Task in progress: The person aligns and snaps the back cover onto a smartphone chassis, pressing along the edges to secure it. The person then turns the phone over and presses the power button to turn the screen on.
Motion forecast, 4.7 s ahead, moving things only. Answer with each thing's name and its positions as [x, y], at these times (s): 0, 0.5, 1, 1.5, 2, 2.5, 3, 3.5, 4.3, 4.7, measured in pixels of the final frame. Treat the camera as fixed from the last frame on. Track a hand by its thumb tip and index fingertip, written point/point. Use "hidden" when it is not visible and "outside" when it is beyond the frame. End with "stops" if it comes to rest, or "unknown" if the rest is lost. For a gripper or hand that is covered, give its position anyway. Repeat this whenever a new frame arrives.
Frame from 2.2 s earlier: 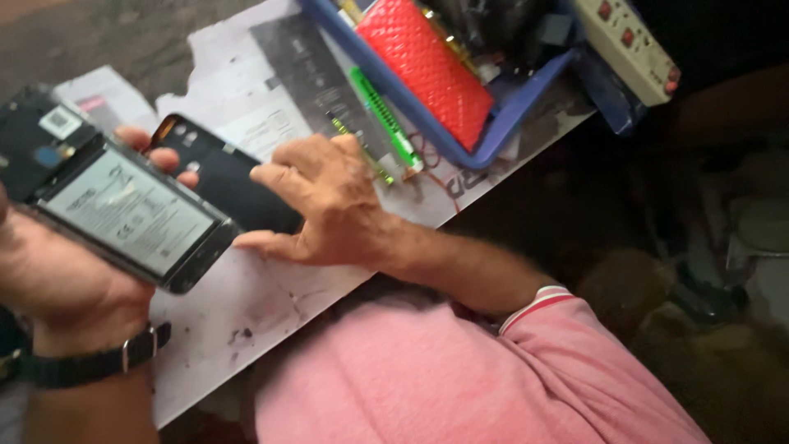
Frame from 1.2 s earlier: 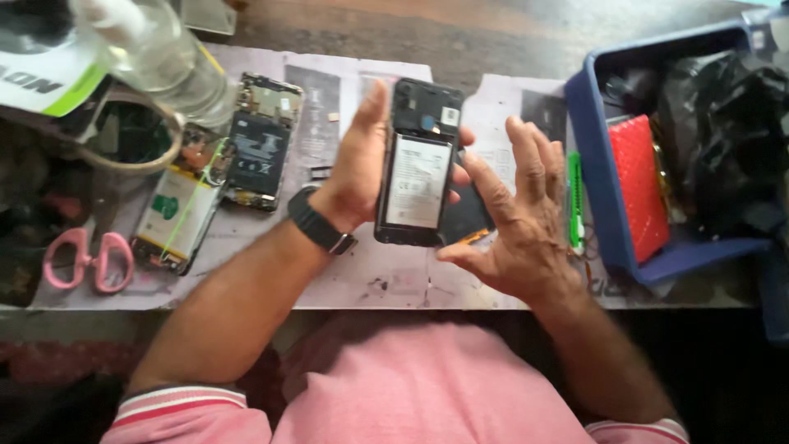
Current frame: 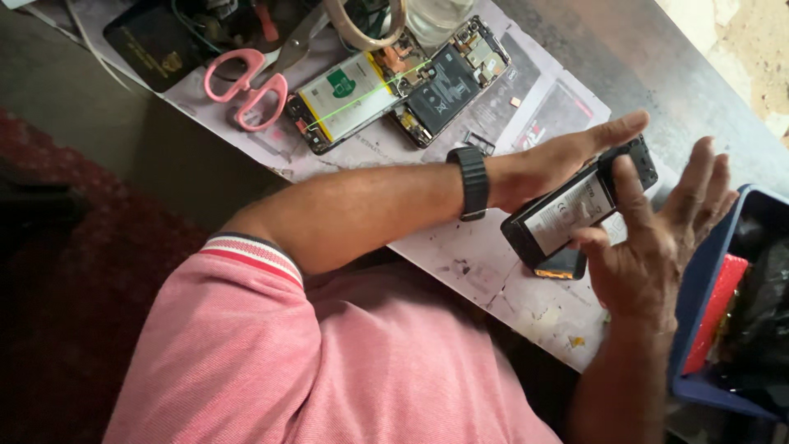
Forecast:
black Tecno smartphone: [579, 203] [588, 208] [608, 206] [625, 203] [638, 214] [650, 155] [652, 162] [652, 162] [649, 173] [648, 170]
phone back cover: [562, 263] [562, 263] [562, 263] [562, 263] [562, 263] [562, 263] [632, 226] [677, 220] [634, 254] [634, 254]
left hand: [644, 116]/[629, 191] [633, 127]/[642, 163] [672, 125]/[669, 196] [679, 112]/[697, 176] [695, 112]/[715, 195] [688, 47]/[704, 126] [703, 61]/[706, 134] [684, 54]/[715, 135] [683, 83]/[699, 153] [683, 87]/[700, 158]
right hand: [579, 235]/[610, 163] [583, 232]/[616, 171] [607, 232]/[648, 165] [618, 235]/[677, 163] [668, 256]/[714, 188] [589, 249]/[674, 217] [613, 236]/[664, 213] [681, 252]/[681, 207] [647, 214]/[684, 195] [641, 202]/[669, 184]

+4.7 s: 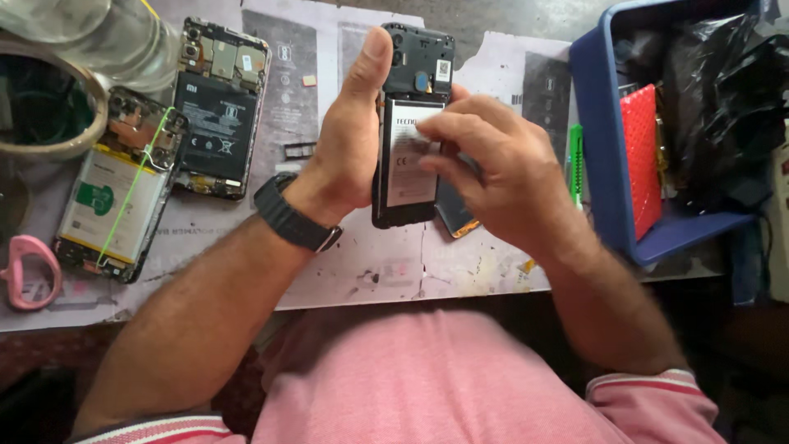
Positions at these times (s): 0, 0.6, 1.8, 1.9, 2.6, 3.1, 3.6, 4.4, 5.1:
black Tecno smartphone: [412, 126] [403, 116] [389, 112] [394, 121] [393, 111] [404, 108] [406, 120] [433, 133] [440, 136]
phone back cover: [455, 207] [455, 207] [520, 145] [509, 144] [498, 138] [499, 137] [506, 133] [491, 133] [486, 140]
left hand: [368, 40]/[446, 81] [346, 17]/[434, 60] [327, 29]/[411, 45] [339, 36]/[426, 58] [338, 38]/[428, 60] [361, 40]/[434, 57] [363, 61]/[430, 74] [421, 84]/[427, 62] [435, 94]/[435, 72]
right hand: [426, 160]/[429, 133] [469, 140]/[474, 142] [521, 163]/[499, 125] [527, 159]/[489, 120] [540, 169]/[470, 115] [533, 185]/[489, 95] [558, 156]/[470, 123] [520, 177]/[478, 98] [515, 185]/[471, 117]

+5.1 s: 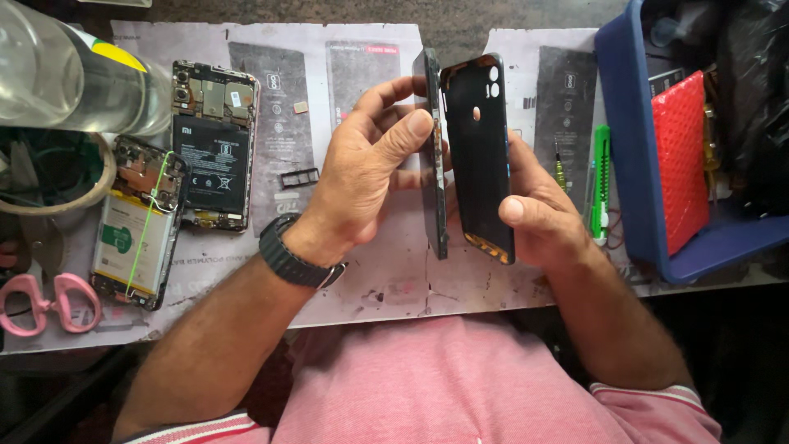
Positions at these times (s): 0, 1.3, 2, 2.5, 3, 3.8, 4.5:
black Tecno smartphone: [433, 154] [436, 155] [437, 153] [437, 156] [449, 150] [443, 155] [442, 155]
left hand: [421, 116]/[427, 84] [429, 125]/[428, 90] [432, 128]/[426, 88] [437, 136]/[428, 90] [448, 160]/[435, 92] [446, 180]/[436, 86] [457, 207]/[403, 59]
right hand: [510, 207]/[470, 127] [516, 204]/[471, 128] [510, 207]/[469, 129] [506, 214]/[468, 128] [479, 216]/[474, 117] [466, 225]/[465, 127] [475, 218]/[463, 127]

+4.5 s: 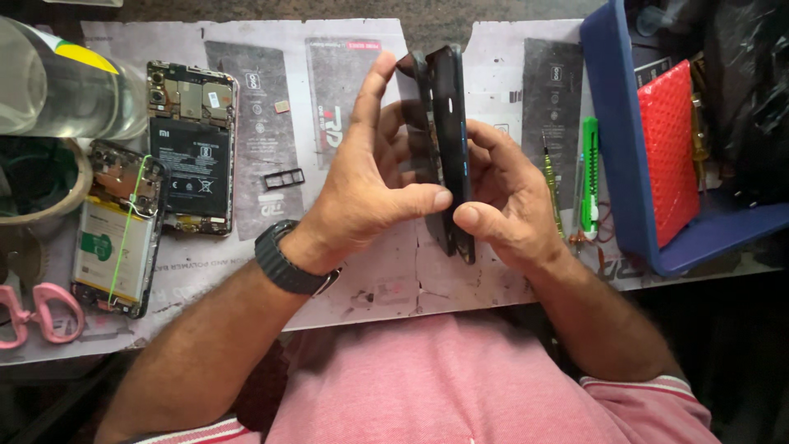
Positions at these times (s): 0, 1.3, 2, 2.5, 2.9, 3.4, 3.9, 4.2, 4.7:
black Tecno smartphone: [429, 150] [431, 149] [431, 141] [427, 136] [420, 134] [425, 172] [431, 188] [434, 200] [434, 198]
phone back cover: [452, 150] [444, 147] [450, 141] [451, 136] [452, 126] [435, 154] [433, 174] stops
left hand: [445, 203]/[386, 52] [443, 195]/[385, 53] [451, 191]/[380, 57] [456, 194]/[369, 59] [462, 178]/[360, 55] [409, 155]/[393, 115] [419, 182]/[413, 157] [420, 191]/[416, 170] [425, 187]/[416, 173]
right hand: [462, 214]/[450, 121] [452, 211]/[462, 125] [462, 205]/[438, 135] [467, 208]/[437, 150] [441, 212]/[442, 157] [458, 198]/[458, 170] [451, 202]/[461, 171] [449, 206]/[453, 180] [444, 205]/[453, 175]

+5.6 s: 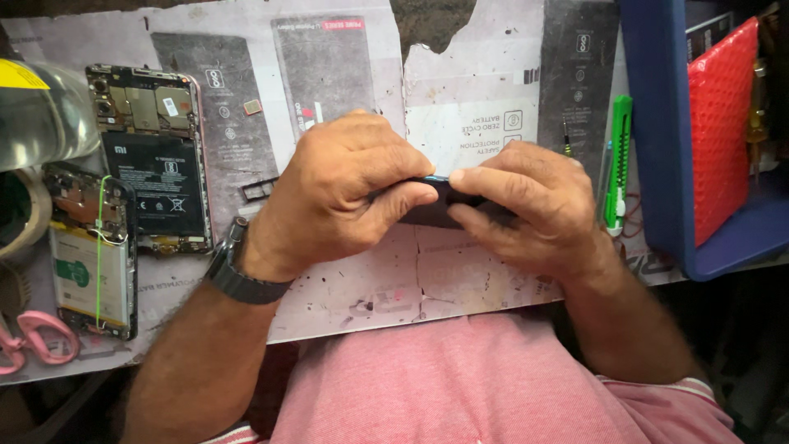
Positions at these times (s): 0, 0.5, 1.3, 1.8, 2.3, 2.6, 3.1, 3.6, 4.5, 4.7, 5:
black Tecno smartphone: [438, 201] [436, 203] [440, 199] [451, 195] [451, 177] [457, 174] [464, 170] [459, 186] [457, 195] [452, 197] [454, 190]
phone back cover: [438, 179] [435, 179] [435, 174] [456, 168] [457, 150] [462, 154] [466, 154] [466, 140] [459, 184] stops
left hand: [437, 197]/[425, 179] [437, 196]/[426, 174] [429, 190]/[421, 170] [414, 195]/[416, 158] [407, 168]/[409, 146] [403, 161]/[409, 143] [423, 171]/[429, 142] [421, 170]/[416, 132] [429, 204]/[434, 179] [429, 205]/[437, 179] [447, 200]/[446, 170]
right hand: [450, 205]/[462, 172] [449, 203]/[455, 175] [449, 218]/[461, 172] [485, 207]/[524, 168] [512, 183]/[532, 146] [517, 183]/[534, 148] [514, 176]/[533, 148] [502, 216]/[554, 122] [493, 200]/[522, 171] [470, 205]/[491, 172] [466, 194]/[479, 166]

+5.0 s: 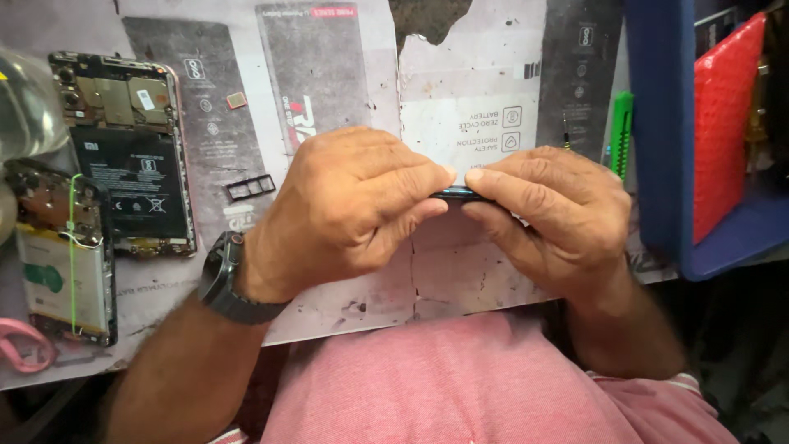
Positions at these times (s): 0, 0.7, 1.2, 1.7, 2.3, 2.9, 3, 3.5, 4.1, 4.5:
black Tecno smartphone: [455, 197] [465, 190] [454, 183] [449, 186] [445, 183] [445, 192] [446, 195] [461, 249] [453, 270] [448, 268]
phone back cover: [455, 190] [465, 184] [456, 169] [450, 175] [448, 170] [448, 177] [449, 180] [463, 229] [459, 247] [456, 246]
left hand: [448, 207]/[447, 178] [453, 197]/[453, 173] [424, 181]/[423, 153] [433, 188]/[432, 159] [426, 179]/[427, 154] [424, 186]/[423, 160] [424, 192]/[424, 167] [434, 243]/[443, 221] [429, 260]/[438, 239] [426, 262]/[437, 241]
right hand: [465, 200]/[480, 174] [469, 198]/[485, 166] [487, 193]/[499, 161] [482, 192]/[474, 174] [468, 187]/[473, 175] [467, 194]/[489, 163] [485, 210]/[480, 164] [482, 234]/[438, 212] [474, 255]/[423, 213] [475, 255]/[420, 210]

